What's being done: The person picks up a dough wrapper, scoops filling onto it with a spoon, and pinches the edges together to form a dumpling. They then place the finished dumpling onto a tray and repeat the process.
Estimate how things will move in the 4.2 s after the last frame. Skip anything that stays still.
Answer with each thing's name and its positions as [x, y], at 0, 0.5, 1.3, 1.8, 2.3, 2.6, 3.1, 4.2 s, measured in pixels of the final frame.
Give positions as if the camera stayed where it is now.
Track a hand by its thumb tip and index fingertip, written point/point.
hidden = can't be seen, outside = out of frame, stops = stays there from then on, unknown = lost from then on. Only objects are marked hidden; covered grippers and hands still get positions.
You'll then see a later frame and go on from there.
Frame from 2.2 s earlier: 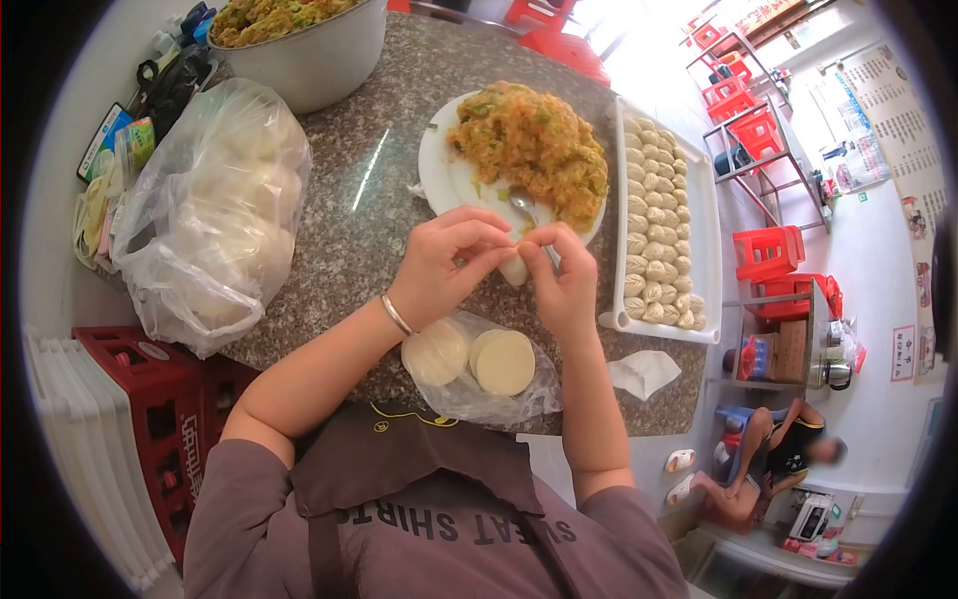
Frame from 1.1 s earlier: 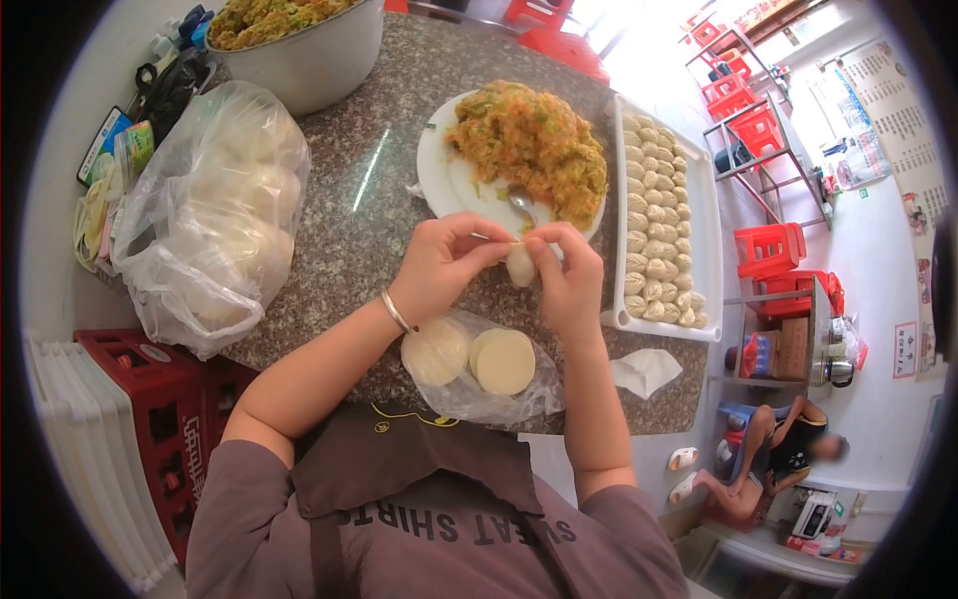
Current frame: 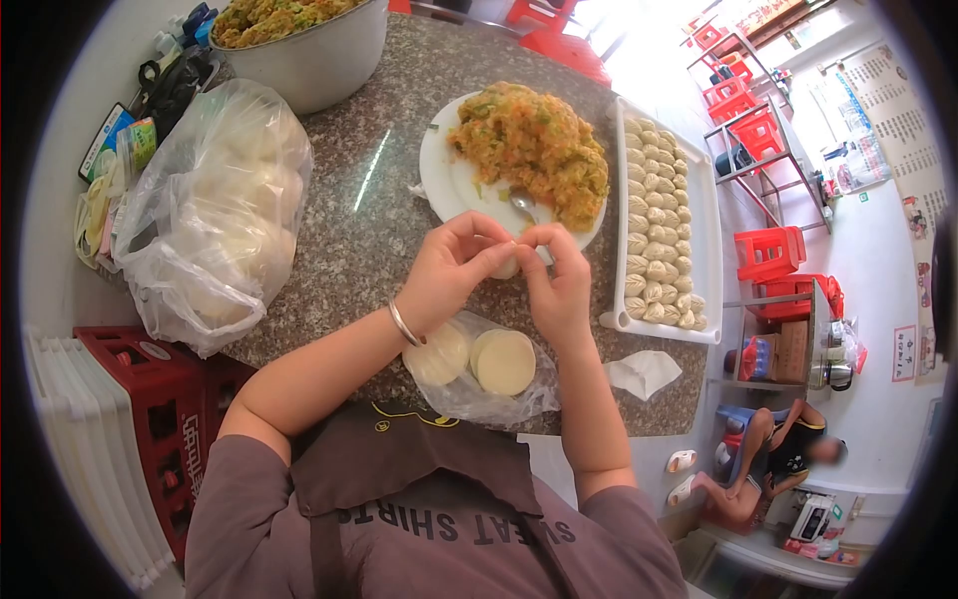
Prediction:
pleated dumpling: [507, 262] [522, 256] [707, 284] [700, 278] [698, 288] stops
dough wrapper / dumpling: [506, 362] [506, 362] [521, 370] [530, 373] [507, 307] [422, 280] [426, 272] [459, 259]
metal spoon: [531, 217] [531, 217] [531, 217] [531, 217] [549, 239] [581, 246] [562, 264] [493, 288]
left hand: [505, 246]/[508, 238] [503, 236]/[520, 227] [512, 362]/[528, 342] [531, 351]/[531, 344] [488, 288]/[502, 277] [411, 272]/[431, 252] [400, 251]/[427, 245] [423, 221]/[475, 226]
right hand: [519, 247]/[526, 248] [555, 239]/[550, 225] [709, 282]/[720, 272] [706, 273]/[707, 263] [548, 281]/[558, 245] [583, 284]/[582, 260] [567, 306]/[568, 280] [524, 335]/[518, 305]

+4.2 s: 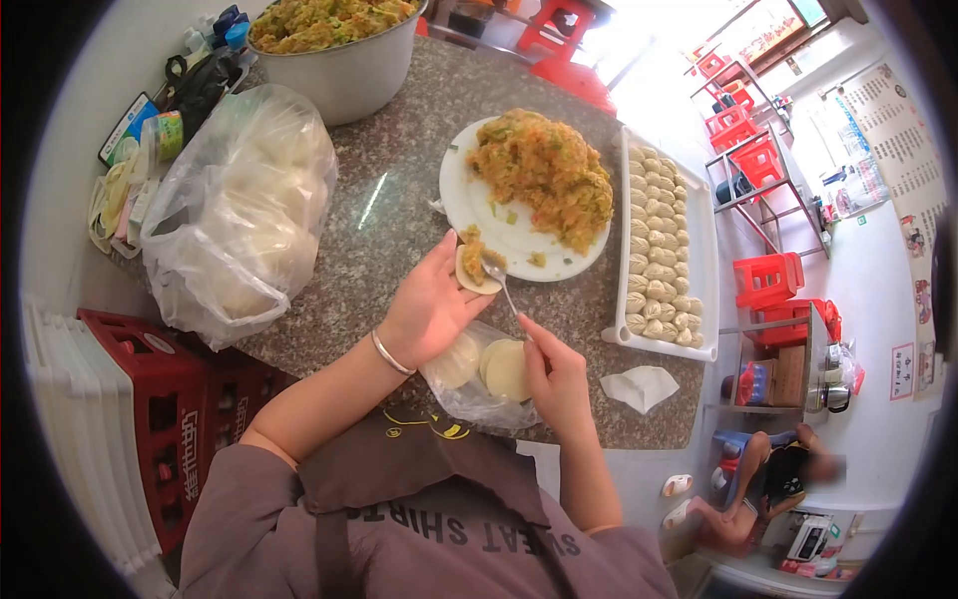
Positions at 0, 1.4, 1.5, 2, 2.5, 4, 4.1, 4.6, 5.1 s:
dough wrapper / dumpling: [477, 268] [513, 231] [509, 229] [502, 221] [507, 225] [512, 246] [516, 244] [515, 235] [528, 235]
metal spoon: [507, 295] [542, 260] [543, 253] [536, 260] [543, 264] [551, 292] [555, 287] [569, 257] [544, 235]
left hand: [445, 232]/[490, 240] [487, 191]/[519, 196] [482, 188]/[517, 194] [478, 183]/[507, 185] [479, 188]/[509, 192] [500, 204]/[525, 210] [508, 202]/[528, 208] [504, 216]/[519, 212] [528, 255]/[531, 213]
right hand: [532, 343]/[528, 316] [560, 316]/[555, 292] [563, 311]/[561, 284] [568, 307]/[563, 282] [571, 309]/[566, 285] [587, 341]/[583, 314] [592, 336]/[588, 309] [583, 295]/[582, 277] [549, 249]/[546, 237]

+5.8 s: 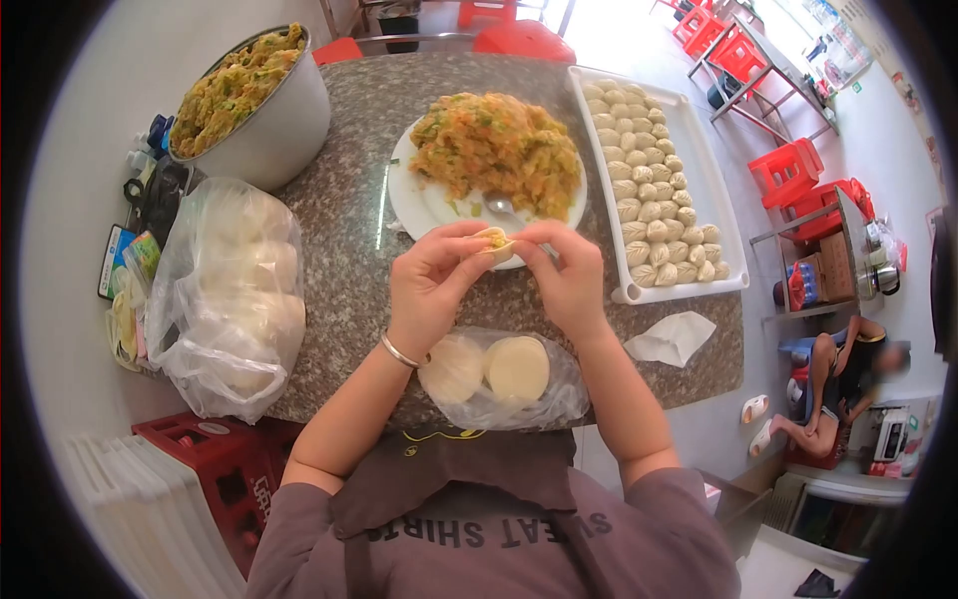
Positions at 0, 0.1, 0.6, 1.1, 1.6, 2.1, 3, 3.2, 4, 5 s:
dough wrapper / dumpling: [493, 244] [498, 248] [498, 248] [492, 256] [498, 260] [509, 269] [499, 267] [503, 261] [508, 264] [506, 269]
left hand: [481, 257]/[486, 243] [487, 264]/[492, 248] [485, 259]/[485, 246] [484, 262]/[482, 252] [490, 268]/[490, 254] [496, 277]/[500, 259] [489, 264]/[483, 252] [486, 261]/[477, 243] [489, 263]/[494, 241] [491, 268]/[492, 248]

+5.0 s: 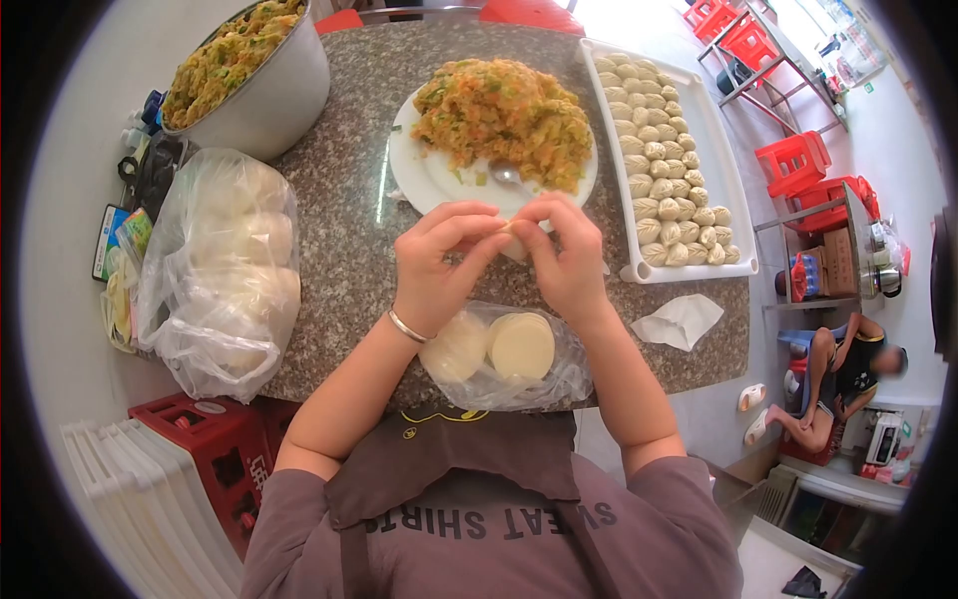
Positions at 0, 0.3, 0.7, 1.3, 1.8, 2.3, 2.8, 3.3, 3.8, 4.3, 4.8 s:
dough wrapper / dumpling: [513, 241] [514, 236] [509, 242] [512, 245] [503, 240] [502, 240] [509, 242] [625, 209] [715, 195] stops
dough wrapper / dumpling: [521, 344] [521, 344] [521, 344] [521, 344] [521, 344] [521, 344] [521, 344] [521, 344] [521, 344] [526, 348] [518, 321]
metal spoon: [524, 189] [524, 189] [524, 189] [524, 189] [524, 189] [524, 189] [524, 189] [524, 189] [524, 189] [548, 217] [543, 195]
left hand: [498, 240]/[500, 218] [495, 235]/[498, 221] [495, 236]/[492, 222] [498, 242]/[501, 230] [490, 228]/[494, 222] [495, 232]/[497, 220] [480, 218]/[518, 216] [540, 312]/[545, 264] [521, 358]/[521, 334] [524, 357]/[519, 335] [495, 316]/[506, 303]
right hand: [516, 225]/[523, 224] [523, 220]/[530, 218] [512, 226]/[519, 223] [516, 228]/[522, 223] [517, 224]/[520, 224] [510, 228]/[517, 224] [536, 220]/[527, 214] [617, 224]/[624, 190] [710, 198]/[708, 188] [591, 265]/[591, 233] [561, 235]/[556, 209]

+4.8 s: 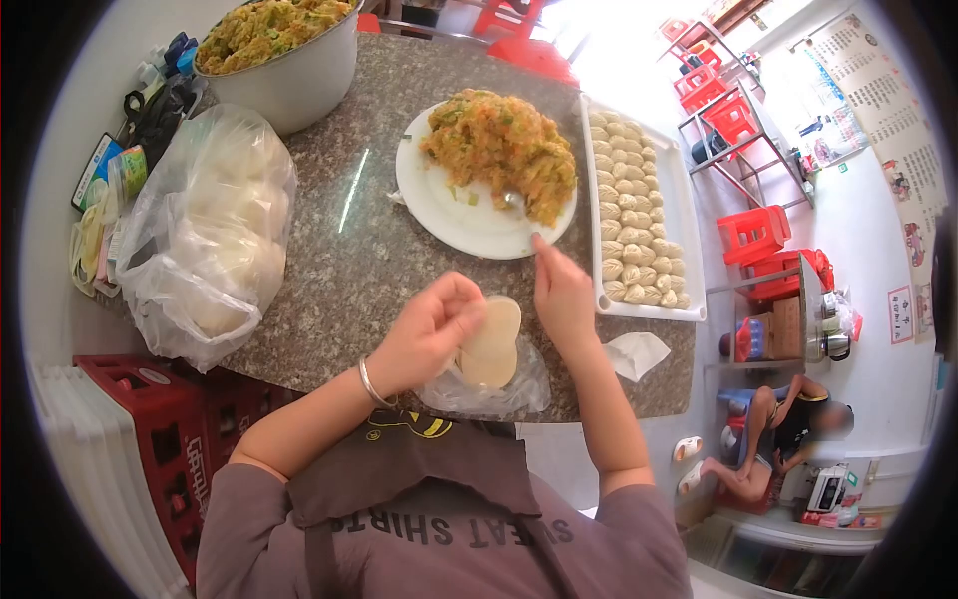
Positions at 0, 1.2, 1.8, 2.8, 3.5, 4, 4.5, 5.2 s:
dough wrapper / dumpling: [493, 328] [450, 263] [454, 260] [464, 219] [471, 214] [496, 227] [492, 231] [485, 235]
metal spoon: [527, 223] [520, 252] [489, 248] [504, 247] [501, 208] stops
left hand: [479, 315]/[488, 308] [423, 240]/[451, 234] [432, 245]/[450, 234] [440, 177]/[475, 192] [467, 217]/[472, 193] [476, 243]/[485, 215] [475, 241]/[483, 226] [475, 238]/[462, 227]
right hand: [539, 260]/[538, 237] [542, 298]/[535, 274] [530, 276]/[519, 258] [541, 291]/[532, 263] [505, 236]/[505, 214] [513, 219]/[511, 217] [509, 228]/[507, 225] [503, 231]/[504, 227]

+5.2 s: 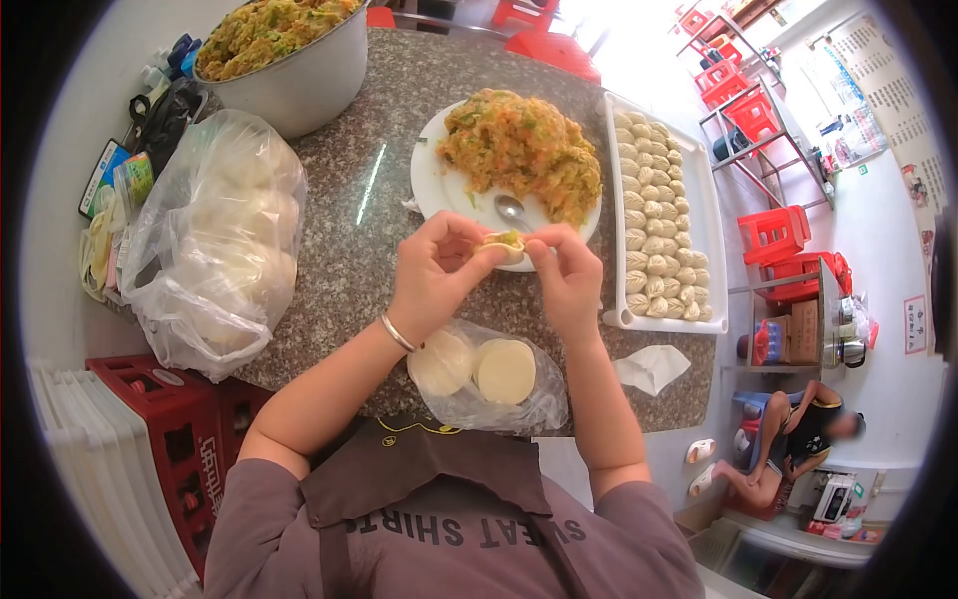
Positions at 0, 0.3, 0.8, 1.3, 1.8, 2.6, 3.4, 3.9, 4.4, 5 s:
dough wrapper / dumpling: [504, 247] [515, 248] [512, 254] [517, 258] [512, 257] [516, 266] stops
left hand: [494, 254]/[481, 242] [495, 260]/[498, 246] [499, 263]/[498, 244] [500, 267]/[507, 250] [498, 259]/[496, 243] [500, 266]/[506, 257] [497, 262]/[501, 251] stops

